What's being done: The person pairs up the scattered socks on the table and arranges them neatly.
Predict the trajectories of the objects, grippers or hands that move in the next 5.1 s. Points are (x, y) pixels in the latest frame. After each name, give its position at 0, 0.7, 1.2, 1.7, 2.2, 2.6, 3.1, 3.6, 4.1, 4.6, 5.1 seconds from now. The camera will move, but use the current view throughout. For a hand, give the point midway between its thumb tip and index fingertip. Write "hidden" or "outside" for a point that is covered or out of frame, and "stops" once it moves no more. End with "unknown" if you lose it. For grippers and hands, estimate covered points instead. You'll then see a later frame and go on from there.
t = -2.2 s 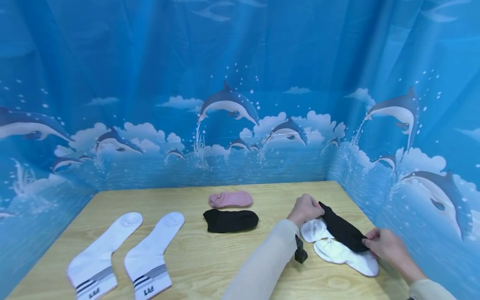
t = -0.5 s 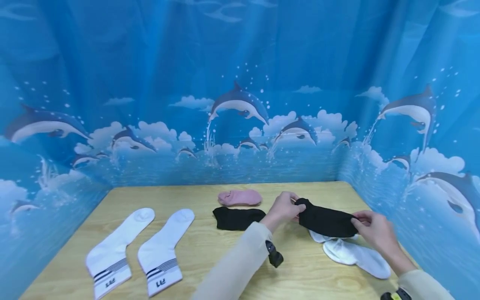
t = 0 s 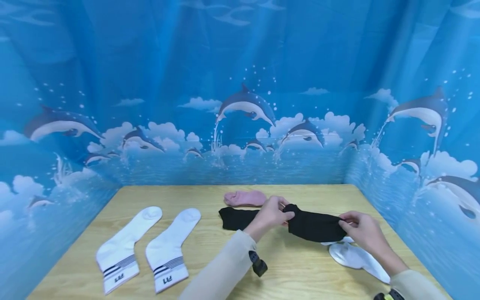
black ankle sock: (315, 226) (295, 223) (278, 223) (267, 221) (261, 220) (257, 218) (252, 215) (249, 213) stops
left hand: (292, 210) (270, 209) (255, 211) (244, 209) (238, 208) (235, 207) (229, 204) (227, 203) stops
right hand: (340, 220) (320, 219) (301, 218) (290, 216) (285, 214) (281, 212) (276, 210) (273, 207) stops

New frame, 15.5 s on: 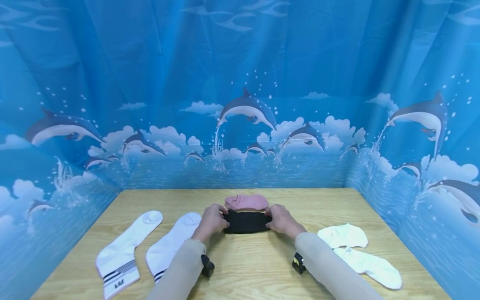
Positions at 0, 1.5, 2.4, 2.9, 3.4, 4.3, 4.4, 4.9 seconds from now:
white ankle sock: (342, 236) (342, 236) (342, 236) (342, 236) (340, 237) (336, 238) (336, 238) (330, 235)
left hand: (228, 220) (246, 211) (290, 227) (307, 234) (314, 237) (312, 240) (310, 240) (296, 240)
right hand: (265, 221) (277, 215) (332, 219) (353, 225) unknown

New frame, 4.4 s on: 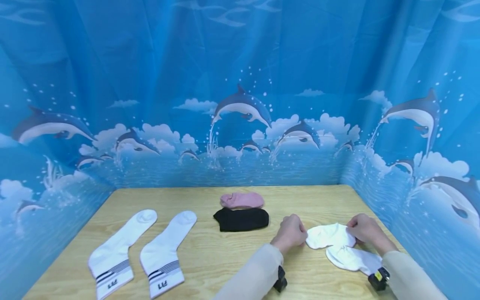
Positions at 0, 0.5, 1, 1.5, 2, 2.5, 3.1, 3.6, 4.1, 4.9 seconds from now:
white ankle sock: (330, 235) (324, 232) (322, 234) (323, 236) (323, 236) (321, 235) (317, 233) (313, 228) (306, 224) (293, 222)
left hand: (305, 238) (291, 237) (298, 232) (301, 238) (294, 236) (298, 231) (294, 233) (292, 228) (285, 221) (271, 219)
right hand: (349, 230) (350, 231) (342, 232) (341, 233) (341, 233) (339, 233) (336, 229) (335, 223) (329, 221) (316, 219)

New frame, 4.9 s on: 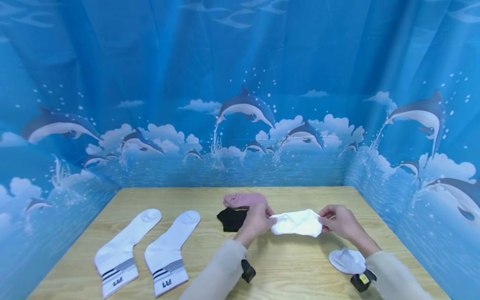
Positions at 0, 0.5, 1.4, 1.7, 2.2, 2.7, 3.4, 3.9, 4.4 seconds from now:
white ankle sock: (296, 223) (289, 224) (280, 223) (277, 225) (272, 228) (266, 230) (259, 232) (257, 234) (256, 236)
left hand: (275, 219) (268, 218) (259, 219) (256, 220) (250, 224) (245, 225) (238, 228) (236, 230) (235, 232)
right hand: (320, 220) (313, 221) (303, 220) (299, 222) (294, 224) (288, 227) (280, 229) (279, 231) (277, 232)

